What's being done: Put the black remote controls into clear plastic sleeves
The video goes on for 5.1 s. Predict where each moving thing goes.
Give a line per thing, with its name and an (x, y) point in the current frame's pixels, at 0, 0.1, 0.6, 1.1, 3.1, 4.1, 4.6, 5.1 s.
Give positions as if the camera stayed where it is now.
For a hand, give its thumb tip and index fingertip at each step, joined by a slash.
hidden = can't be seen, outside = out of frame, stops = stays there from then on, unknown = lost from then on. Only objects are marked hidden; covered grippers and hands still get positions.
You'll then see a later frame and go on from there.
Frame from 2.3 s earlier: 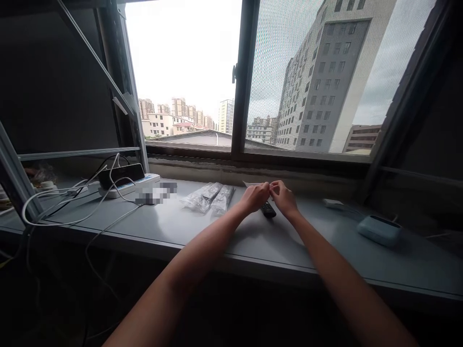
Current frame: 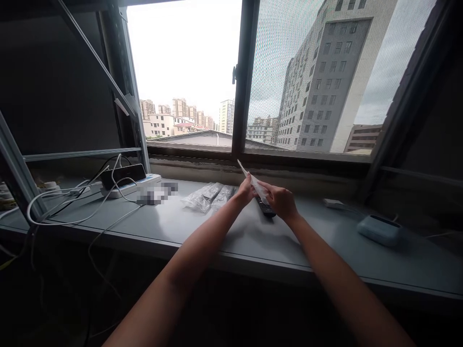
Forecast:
clear plastic sleeve: (253, 182) (252, 182) (250, 181) (242, 177) (235, 178) (239, 178) (244, 178) (234, 178)
left hand: (249, 172)/(257, 176) (248, 171)/(254, 175) (243, 171)/(251, 174) (231, 161)/(245, 164) (216, 165)/(232, 164) (232, 167)/(240, 169) (238, 165)/(248, 170) unknown
right hand: (265, 191)/(259, 181) (265, 192)/(258, 182) (266, 193)/(258, 182) (264, 194)/(255, 183) (261, 199)/(251, 194) (261, 197)/(254, 191) (263, 194)/(256, 187) (259, 198)/(258, 185)

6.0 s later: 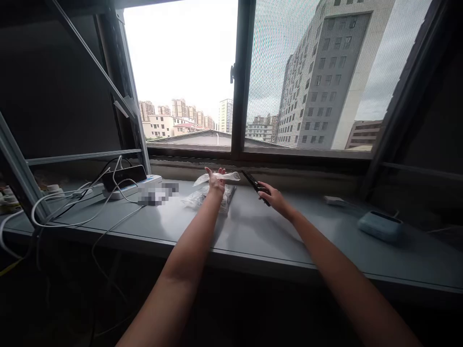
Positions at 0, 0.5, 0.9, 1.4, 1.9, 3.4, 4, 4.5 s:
black remote control: (256, 188) (255, 185) (250, 193) (249, 193) (250, 191) (248, 186) (247, 184) (247, 181)
clear plastic sleeve: (217, 177) (214, 177) (209, 176) (211, 178) (222, 176) (235, 175) (233, 169) (234, 166)
left hand: (207, 167)/(215, 168) (200, 169)/(210, 171) (203, 166)/(212, 167) (201, 168)/(211, 167) (228, 166)/(234, 170) (237, 172)/(244, 170) (230, 167)/(232, 165) (234, 166)/(231, 168)
right hand: (258, 192)/(257, 183) (260, 190)/(254, 182) (258, 196)/(249, 189) (259, 196)/(250, 190) (254, 196)/(252, 184) (251, 204)/(256, 173) (251, 203)/(248, 184) (252, 200)/(249, 181)

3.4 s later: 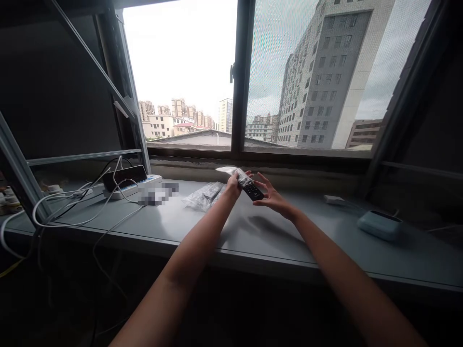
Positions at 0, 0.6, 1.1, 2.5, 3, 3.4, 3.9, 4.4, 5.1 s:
black remote control: (248, 186) (247, 184) (247, 181) (246, 178) (246, 178) (246, 176) (246, 178) (246, 177) (244, 184)
clear plastic sleeve: (235, 174) (233, 169) (234, 165) (228, 162) (227, 164) (229, 161) (226, 162) (228, 161) (230, 171)
left hand: (238, 172)/(244, 170) (230, 166)/(232, 164) (234, 166)/(232, 168) (229, 164)/(227, 162) (231, 163)/(230, 163) (228, 160)/(228, 159) (227, 160)/(226, 160) (228, 160)/(227, 158) (228, 168)/(228, 168)
right hand: (252, 203)/(257, 173) (251, 203)/(248, 184) (253, 199)/(249, 181) (262, 196)/(253, 179) (261, 195)/(253, 179) (261, 194)/(254, 177) (261, 196)/(253, 179) (261, 195)/(252, 177) (253, 202)/(246, 179)

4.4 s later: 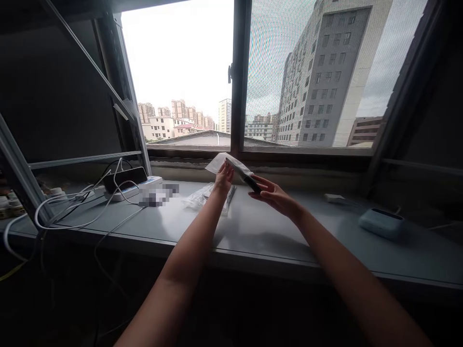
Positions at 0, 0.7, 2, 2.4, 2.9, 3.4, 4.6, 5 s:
black remote control: (245, 176) (243, 184) (243, 181) (245, 178) (246, 184) (249, 184) (249, 184) (245, 189)
clear plastic sleeve: (227, 161) (230, 171) (229, 168) (234, 165) (238, 172) (243, 174) (246, 179) (243, 187)
left hand: (227, 160)/(226, 158) (227, 168)/(227, 168) (226, 164)/(226, 167) (225, 159)/(228, 163) (237, 167)/(244, 165) (238, 167)/(244, 167) (240, 170)/(253, 172) (229, 174)/(243, 173)
right hand: (260, 195)/(251, 176) (252, 202)/(245, 179) (253, 198)/(247, 178) (254, 197)/(249, 175) (248, 202)/(250, 175) (249, 198)/(248, 180) (253, 196)/(249, 182) (250, 200)/(248, 181)

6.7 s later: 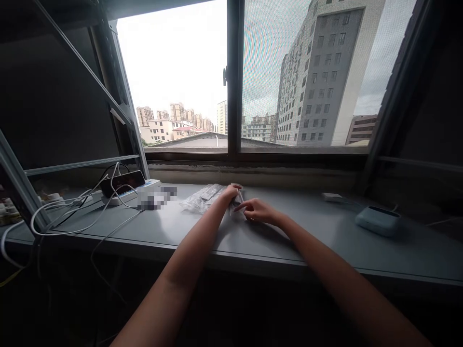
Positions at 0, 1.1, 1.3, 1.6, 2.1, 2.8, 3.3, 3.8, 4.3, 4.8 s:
left hand: (239, 190)/(241, 185) (259, 205)/(257, 208) (259, 204)/(257, 207) (259, 204)/(257, 204) (258, 204)/(257, 205) (259, 204)/(258, 205) (259, 204)/(257, 201) (252, 197)/(252, 197) (238, 188)/(237, 186) (240, 194)/(236, 191)
right hand: (247, 214)/(234, 213) (264, 203)/(261, 208) (265, 204)/(262, 209) (265, 204)/(262, 209) (265, 204)/(262, 209) stops

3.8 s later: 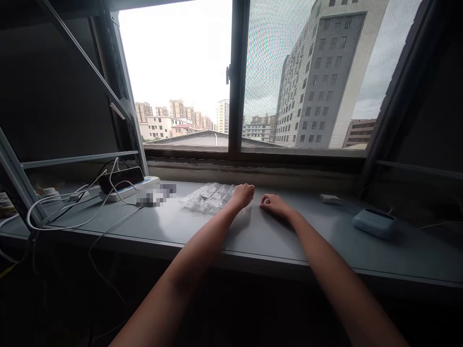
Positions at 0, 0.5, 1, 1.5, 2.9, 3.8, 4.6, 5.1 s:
black remote control: (230, 197) (232, 198) (234, 199) (235, 198) (235, 201) (240, 204) stops
clear plastic sleeve: (229, 198) (231, 199) (233, 201) (234, 200) (234, 202) (238, 206) stops
left hand: (251, 196)/(251, 197) (238, 187)/(236, 185) (239, 193)/(235, 191) (229, 188)/(231, 188) (235, 191)/(234, 192) (160, 189)/(160, 188) (101, 209)/(102, 212) (109, 204)/(112, 207)

